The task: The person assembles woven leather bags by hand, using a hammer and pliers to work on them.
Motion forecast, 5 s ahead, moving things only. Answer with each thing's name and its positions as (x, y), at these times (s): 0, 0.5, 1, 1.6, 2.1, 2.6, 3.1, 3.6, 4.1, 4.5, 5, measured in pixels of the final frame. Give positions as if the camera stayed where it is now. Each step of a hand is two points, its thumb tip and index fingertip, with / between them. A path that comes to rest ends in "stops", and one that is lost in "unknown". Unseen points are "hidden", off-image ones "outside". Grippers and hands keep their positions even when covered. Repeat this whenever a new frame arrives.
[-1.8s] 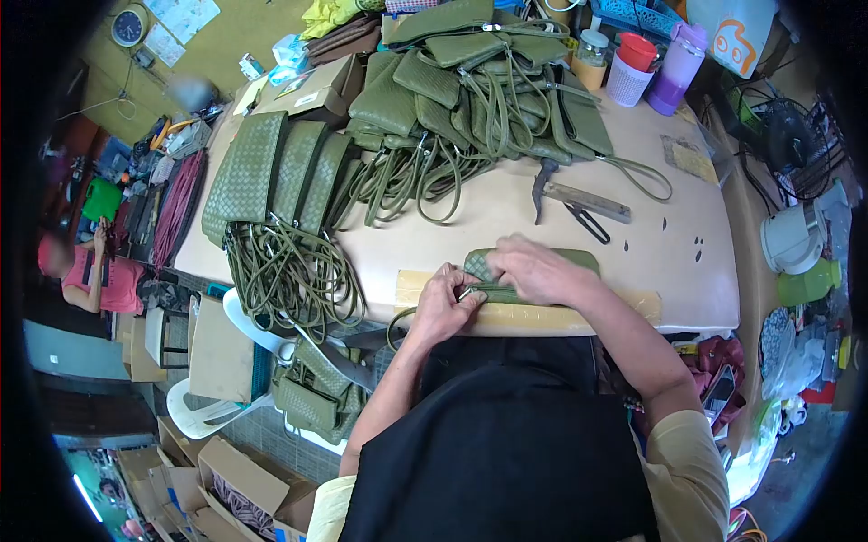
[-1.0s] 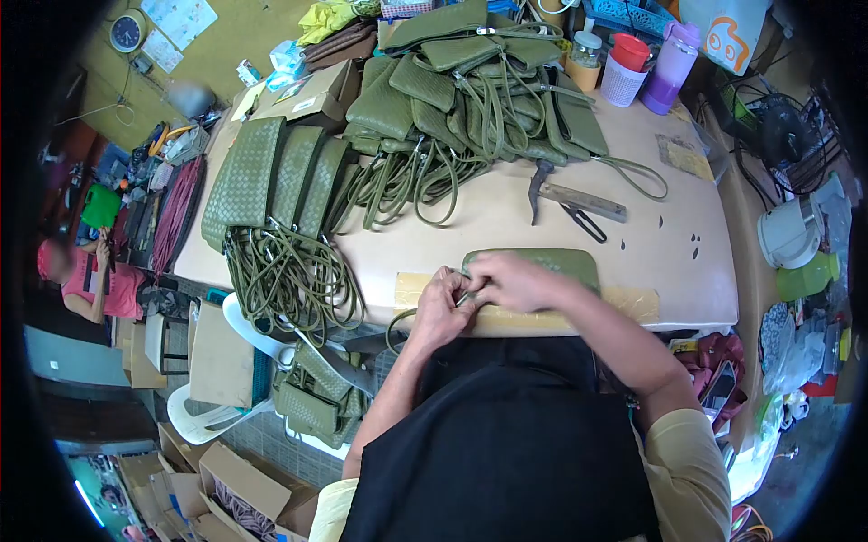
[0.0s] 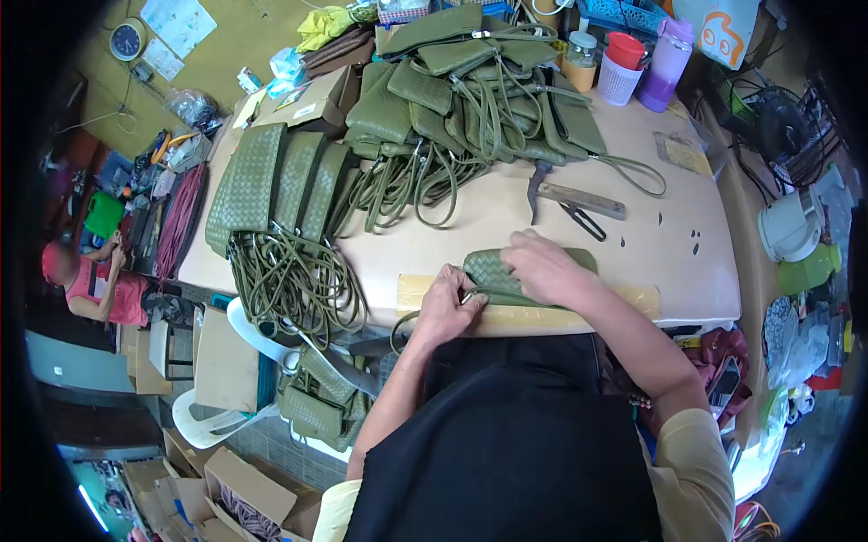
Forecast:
left hand: (481, 300)/(467, 293) (481, 301)/(466, 295) (484, 302)/(473, 295) (481, 293)/(482, 287) (482, 293)/(479, 289) (483, 295)/(480, 288) (482, 300)/(482, 287) (483, 305)/(482, 291) (480, 305)/(485, 293) (474, 303)/(476, 279) (475, 293)/(478, 286)
right hand: (509, 281)/(509, 274) (487, 291)/(488, 282) (512, 268)/(514, 260) (518, 300)/(523, 291) (527, 295)/(528, 286) (518, 295)/(521, 287) (522, 282)/(520, 275) (484, 296)/(485, 288) (522, 254)/(510, 248) (518, 259)/(511, 255) (532, 253)/(524, 256)

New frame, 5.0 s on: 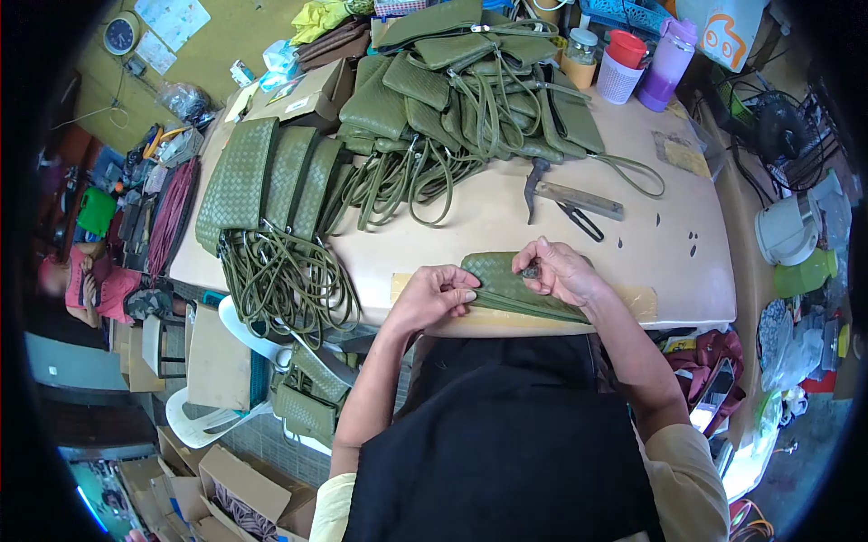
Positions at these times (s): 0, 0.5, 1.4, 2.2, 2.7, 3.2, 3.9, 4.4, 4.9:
green woven leather pouch with wrist strap: (526, 286) (529, 282) (528, 284) (527, 281) (526, 283) (527, 280) (530, 280) (449, 211) (499, 286)
small dark gray lump: (530, 271) (483, 276) hidden hidden hidden (562, 283) (577, 311) (659, 255) hidden
left hand: (470, 294)/(473, 286) (472, 297)/(473, 279) (473, 317)/(473, 297) (480, 299)/(477, 299) (479, 296)/(477, 296) (519, 303)/(514, 299) (516, 292)/(508, 292) (436, 261)/(445, 261) (507, 344)/(500, 335)
right hand: (530, 254)/(520, 257) (487, 292)/(485, 279) (504, 302)/(509, 293) (539, 303)/(538, 295) (577, 310)/(576, 299) (561, 293)/(567, 276) (579, 320)/(578, 307) (651, 261)/(648, 246) (530, 322)/(539, 272)

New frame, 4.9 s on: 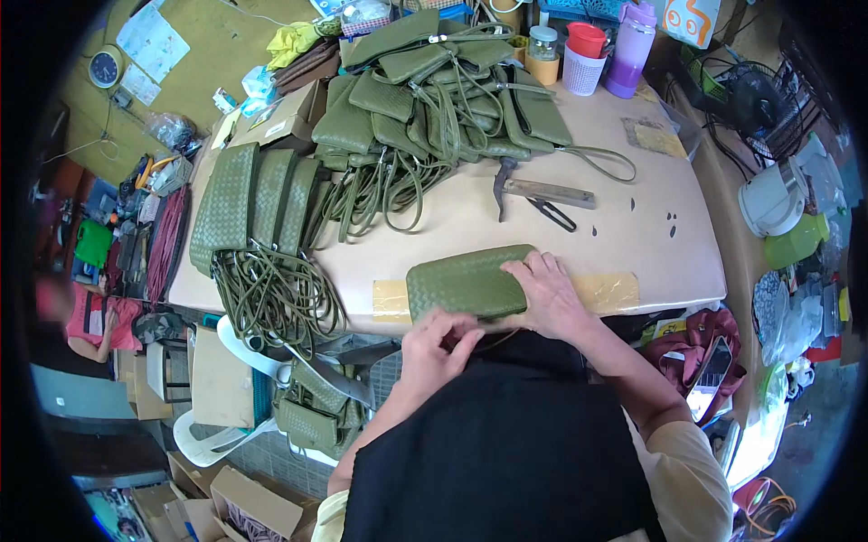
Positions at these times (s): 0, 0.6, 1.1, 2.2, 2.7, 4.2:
green woven leather pouch with wrist strap: (472, 283) (477, 263) (473, 256) (475, 252) (476, 253) (476, 261)
left hand: (483, 338)/(478, 330) (470, 283)/(469, 279) (484, 302)/(491, 278) (497, 304)/(500, 272) (490, 304)/(483, 270) (433, 287)/(437, 279)
right hand: (508, 316)/(511, 267) (598, 272)/(590, 242) (515, 283)/(525, 271) (526, 277)/(522, 262) (511, 277)/(516, 263) (483, 272)/(483, 261)

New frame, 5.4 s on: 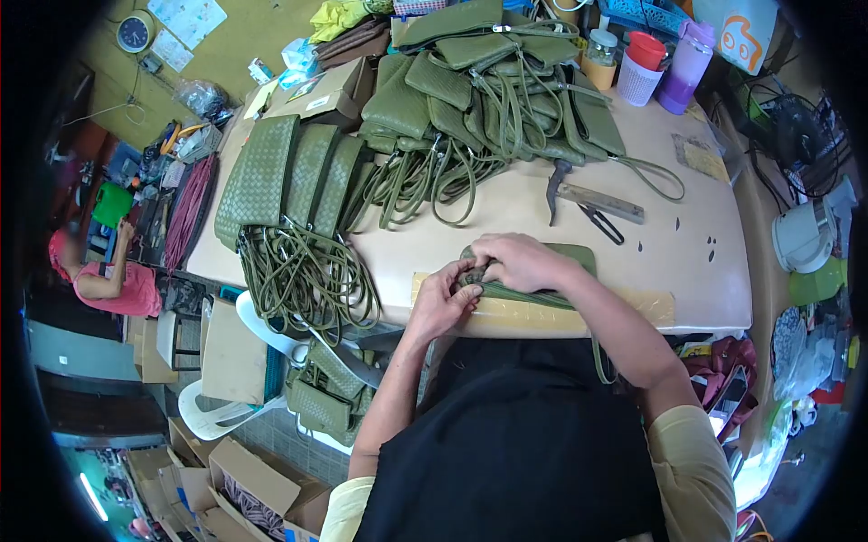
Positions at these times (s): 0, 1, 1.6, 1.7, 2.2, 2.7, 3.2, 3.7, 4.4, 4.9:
small dark gray lump: (473, 275) hidden (594, 276) (584, 276) (594, 285) (603, 293) (611, 278) (606, 283) hidden hidden
left hand: (477, 289)/(473, 265) (475, 295)/(479, 280) (482, 280)/(485, 277) (481, 279)/(485, 279) (484, 284)/(486, 281) (523, 322)/(535, 306) (533, 318)/(540, 293) (530, 329)/(540, 298) (500, 289)/(494, 284) (495, 291)/(503, 285)
right hand: (486, 277)/(483, 264) (490, 296)/(485, 286) (577, 284)/(579, 267) (569, 282)/(577, 268) (531, 309)/(529, 298) (582, 301)/(593, 297) (594, 291)/(595, 272) (587, 299)/(597, 291) (578, 313)/(571, 299) (563, 305)/(564, 306)

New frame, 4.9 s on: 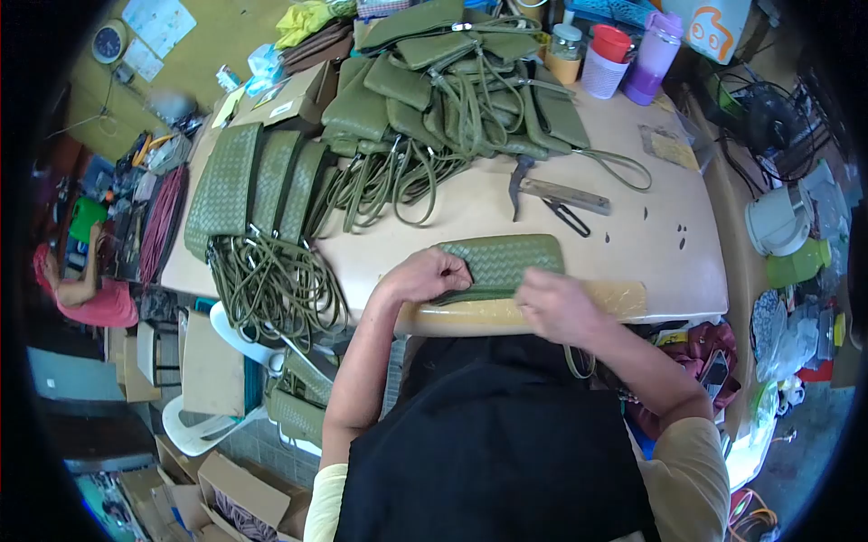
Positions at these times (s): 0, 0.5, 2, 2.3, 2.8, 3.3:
green woven leather pouch with wrist strap: (496, 267) (493, 281) (496, 288) (496, 287) stops
hammer with wooden handle: (552, 192) (552, 192) (548, 177) (459, 226) (458, 235) (484, 237)
left hand: (460, 289)/(469, 283) (495, 313)/(496, 272) (504, 327)/(494, 278) (496, 324)/(493, 297) (494, 324)/(496, 298) (498, 321)/(504, 288)
right hand: (529, 300)/(530, 301) (554, 228)/(560, 191) (557, 200)/(567, 182) (475, 247)/(457, 203) (472, 246)/(437, 222) (497, 250)/(464, 223)

